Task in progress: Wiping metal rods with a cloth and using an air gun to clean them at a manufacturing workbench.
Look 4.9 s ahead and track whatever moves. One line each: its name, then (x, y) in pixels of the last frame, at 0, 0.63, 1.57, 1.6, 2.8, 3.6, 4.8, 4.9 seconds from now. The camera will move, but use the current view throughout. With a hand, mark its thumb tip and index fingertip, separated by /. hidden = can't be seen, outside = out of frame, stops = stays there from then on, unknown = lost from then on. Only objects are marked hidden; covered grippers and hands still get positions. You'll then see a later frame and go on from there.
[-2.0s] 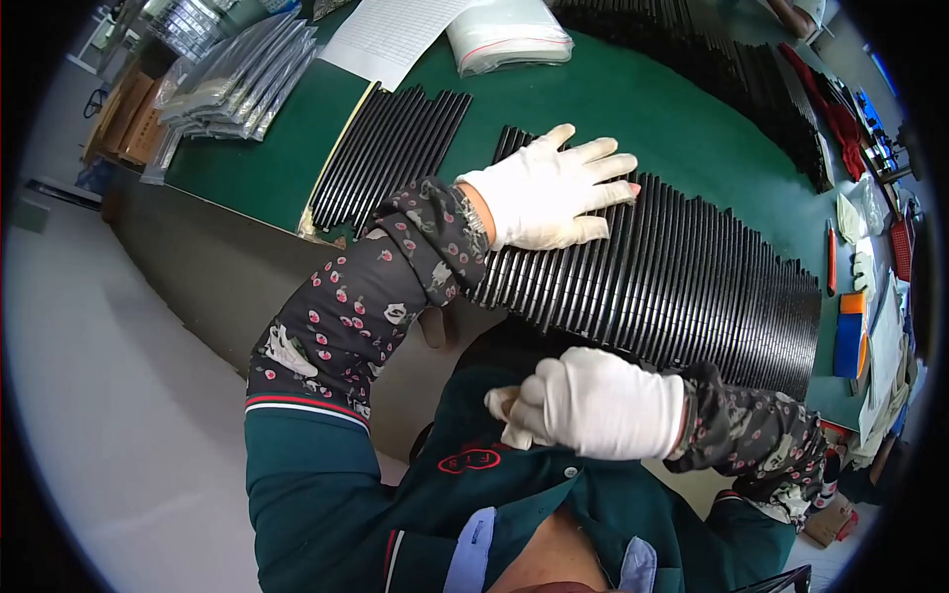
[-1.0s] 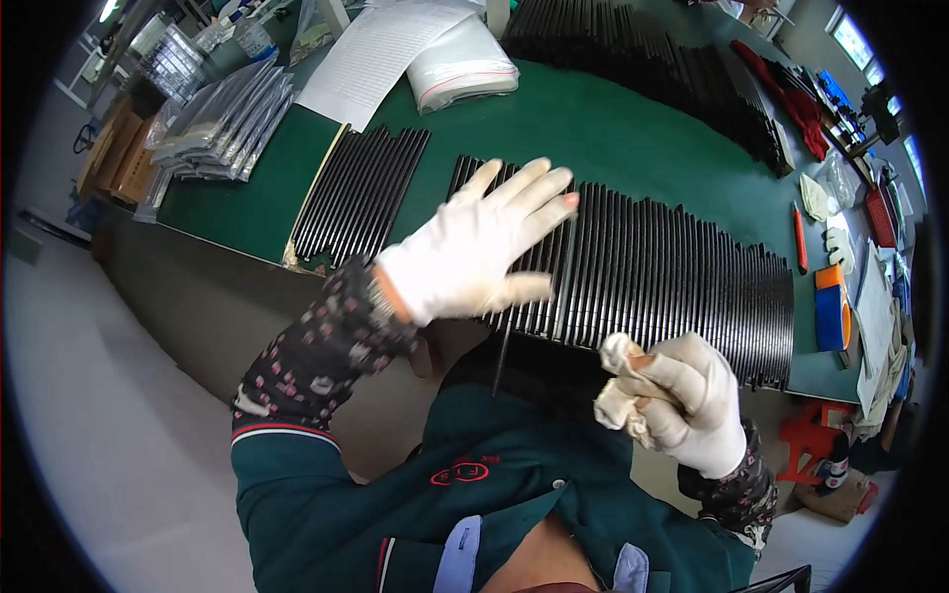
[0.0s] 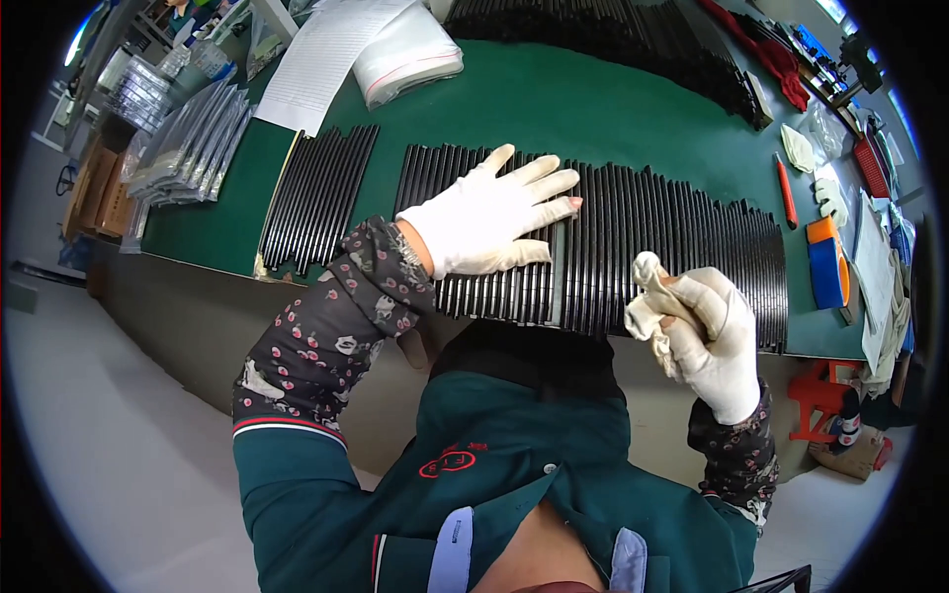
stained cream wiping cloth: (651, 308) (483, 408) (654, 328) (672, 321) (545, 331) (709, 304) (602, 365) (593, 411)
long row of black metal rods: (581, 245) (581, 251) (591, 244) (592, 245) (590, 249) (599, 252) stops
left hand: (543, 253)/(574, 200) (564, 235)/(578, 175) (612, 254)/(637, 191) (625, 264)/(653, 202) (605, 241)/(619, 183) (631, 251)/(650, 193) stops
right hand: (665, 329)/(664, 287) (508, 403)/(490, 378) (664, 353)/(664, 319) (688, 338)/(692, 305) (551, 355)/(545, 328) (721, 319)/(730, 286) (602, 390)/(603, 356) (607, 428)/(599, 397)

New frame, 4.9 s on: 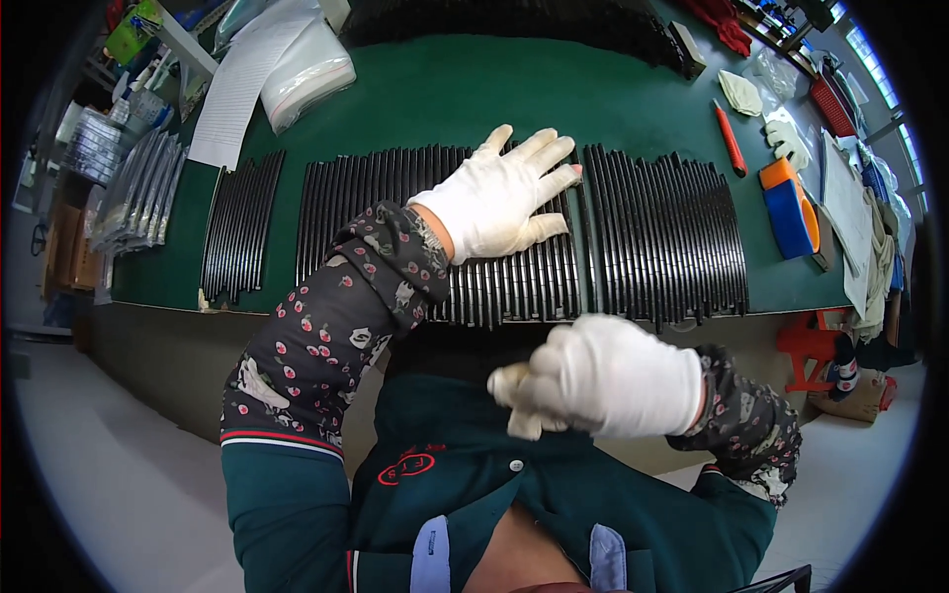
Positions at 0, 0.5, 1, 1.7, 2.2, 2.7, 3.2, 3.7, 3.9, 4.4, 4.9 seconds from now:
stained cream wiping cloth: (520, 402) (635, 311) (532, 270) (521, 354) (680, 227) (532, 127) (462, 176) (528, 131) (525, 137) (455, 189) (451, 112)
long row of black metal rods: (519, 237) (522, 234) (520, 241) (524, 236) (512, 235) (504, 237) (488, 238) (495, 234) (493, 234) (479, 236) (475, 233)
left hand: (556, 222)/(570, 166) (585, 238)/(606, 179) (575, 207)/(586, 145) (586, 207)/(590, 147) (551, 400)/(598, 333) (564, 397)/(605, 331) (572, 397)/(610, 332) (548, 362)/(578, 294) (548, 349)/(575, 292) (555, 371)/(587, 310) (552, 355)/(586, 299)
right hand: (540, 419)/(524, 387) (652, 331)/(649, 291) (539, 283)/(534, 256) (528, 371)/(508, 346) (696, 240)/(698, 210) (533, 137)/(529, 118) (466, 178)/(461, 159) (542, 137)/(525, 114) (540, 141)/(523, 118) (470, 193)/(438, 171) (457, 106)/(459, 95)

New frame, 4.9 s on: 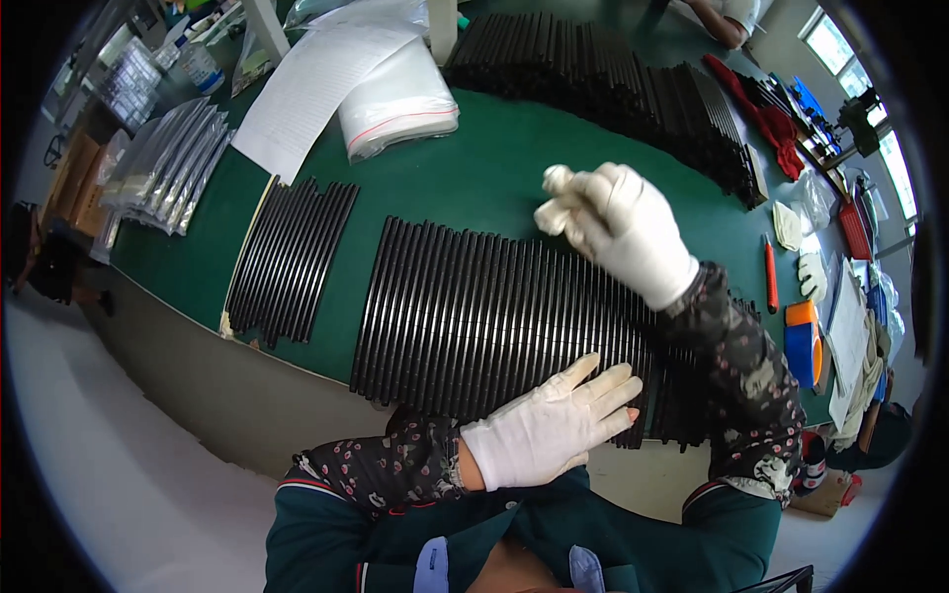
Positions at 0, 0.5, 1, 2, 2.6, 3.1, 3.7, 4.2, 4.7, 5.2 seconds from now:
stained cream wiping cloth: (559, 205) (618, 207) (618, 202) (607, 200) (491, 327) (520, 195) (475, 335) (567, 183) (705, 254) (543, 401)
left hand: (587, 455)/(630, 412) (595, 482)/(648, 421) (444, 418)/(467, 331) (541, 465)/(574, 389) (553, 472)/(590, 424) (557, 453)/(588, 417) (560, 444)/(589, 414) (559, 451)/(590, 409) (625, 466)/(673, 415) (593, 486)/(637, 438)
right hand: (568, 201)/(572, 189) (619, 207)/(617, 185) (619, 207)/(618, 184) (612, 202)/(608, 182) (501, 330)/(490, 309) (524, 195)/(521, 176) (481, 343)/(487, 327) (578, 184)/(576, 161) (721, 256)/(721, 238) (557, 406)/(549, 388)

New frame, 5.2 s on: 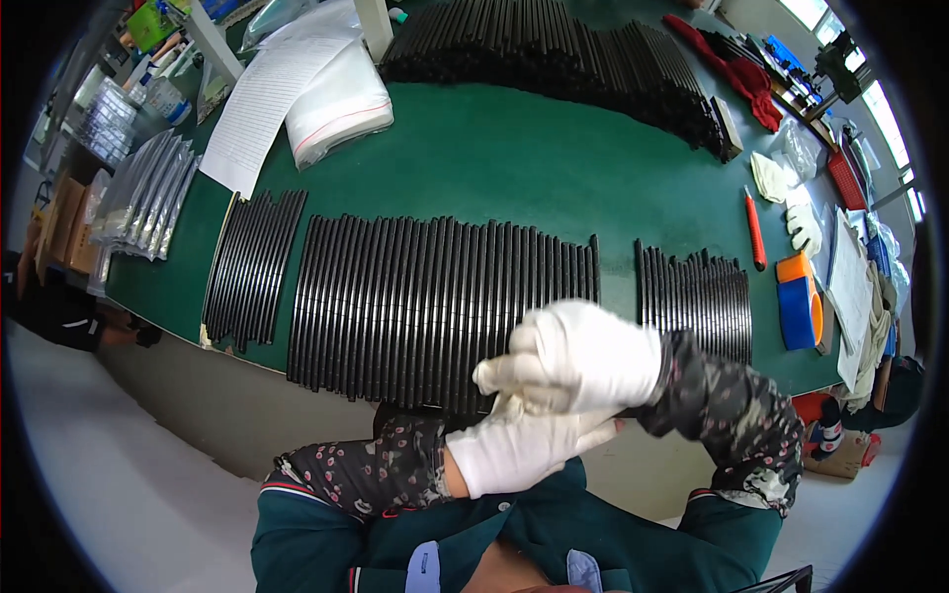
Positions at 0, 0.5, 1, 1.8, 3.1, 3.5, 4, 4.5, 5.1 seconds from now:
stained cream wiping cloth: (507, 381) (538, 189) (625, 169) (631, 306) (692, 244) (678, 279) (643, 322) (597, 355) (638, 215)
long row of black metal rods: (501, 316) (494, 313) (505, 316) (526, 318) (532, 319) (542, 316) (531, 318) (527, 322) (534, 318)
left hand: (574, 466)/(615, 413) (564, 476)/(620, 425) (572, 479)/(621, 419) (614, 481)/(668, 412) (609, 465)/(656, 413) (616, 457)/(667, 407) (609, 462)/(655, 414) (625, 449)/(666, 408) (616, 472)/(667, 411)
right hand: (515, 384)/(502, 365) (532, 190)/(530, 164) (624, 158)/(619, 144) (647, 313)/(644, 293) (704, 212)/(673, 198) (724, 211)/(717, 200) (645, 320)/(651, 307) (596, 334)/(605, 326) (644, 194)/(645, 194)

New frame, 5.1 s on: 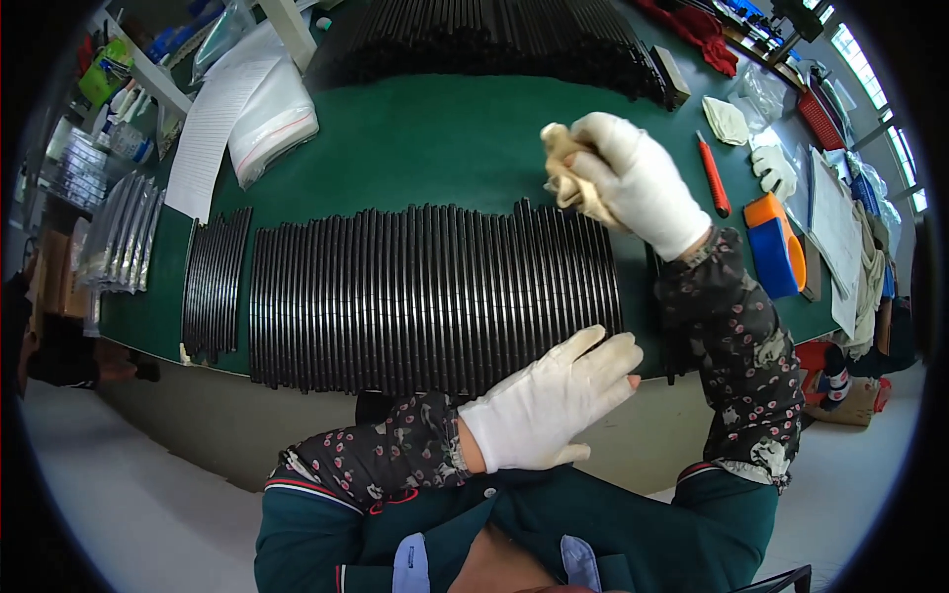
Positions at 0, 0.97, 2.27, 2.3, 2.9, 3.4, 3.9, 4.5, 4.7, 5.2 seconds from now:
stained cream wiping cloth: (575, 176) (580, 439) (510, 399) (515, 435) (539, 339) (461, 335) (448, 483) (419, 288) (432, 489) (355, 326)
long row of black metal rods: (467, 298) (492, 303) (480, 300) (479, 301) (456, 309) (441, 304) (424, 309) (411, 315) stops
left hand: (586, 449)/(633, 380) (601, 263)/(613, 213) (612, 260)/(618, 207) (614, 262)/(619, 208) (557, 227)/(587, 161) (523, 244)/(547, 195) (532, 246)/(552, 196) (425, 229)/(443, 169) unknown
right hand: (574, 154)/(575, 153) (591, 451)/(592, 431) (521, 433)/(519, 411) (525, 449)/(520, 430) (552, 347)/(540, 322) (451, 360)/(457, 329) (455, 473)/(444, 463) (427, 298)/(416, 278) (429, 476)/(416, 462) (351, 335)/(343, 313)

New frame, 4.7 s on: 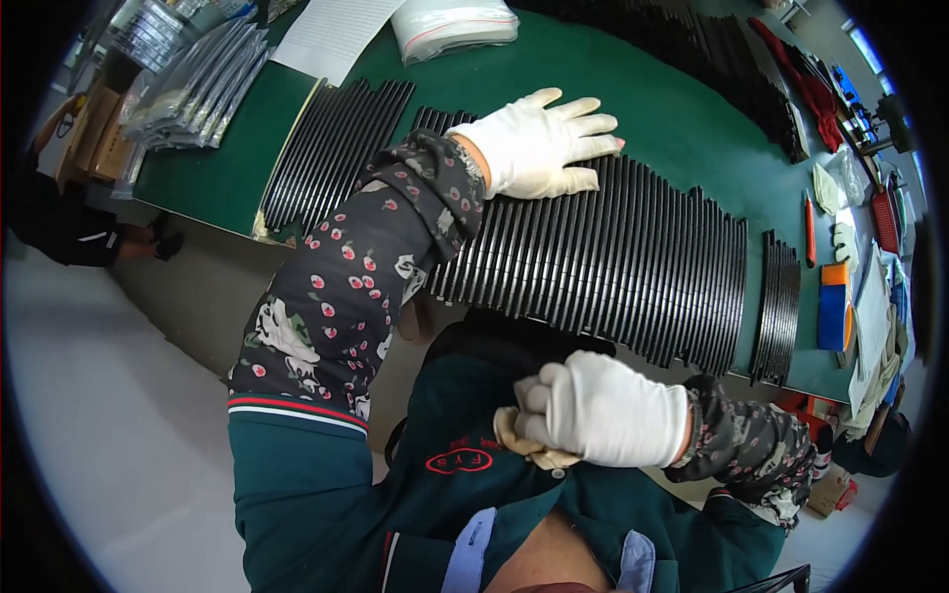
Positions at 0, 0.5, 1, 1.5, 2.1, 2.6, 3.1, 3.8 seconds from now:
stained cream wiping cloth: (529, 436) (503, 245) (464, 413) (427, 410) (373, 297) (429, 342) (694, 319) (755, 308)
long row of black metal rods: (593, 248) (582, 244) (584, 245) (536, 228) (524, 227) (559, 224) (612, 248) (624, 259)
right hand: (542, 421)/(534, 404) (510, 253)/(513, 227) (479, 416)/(473, 399) (433, 418)/(424, 389) (376, 308)/(379, 281) (419, 372)/(444, 326) (707, 326)/(708, 294) (762, 313)/(765, 284)

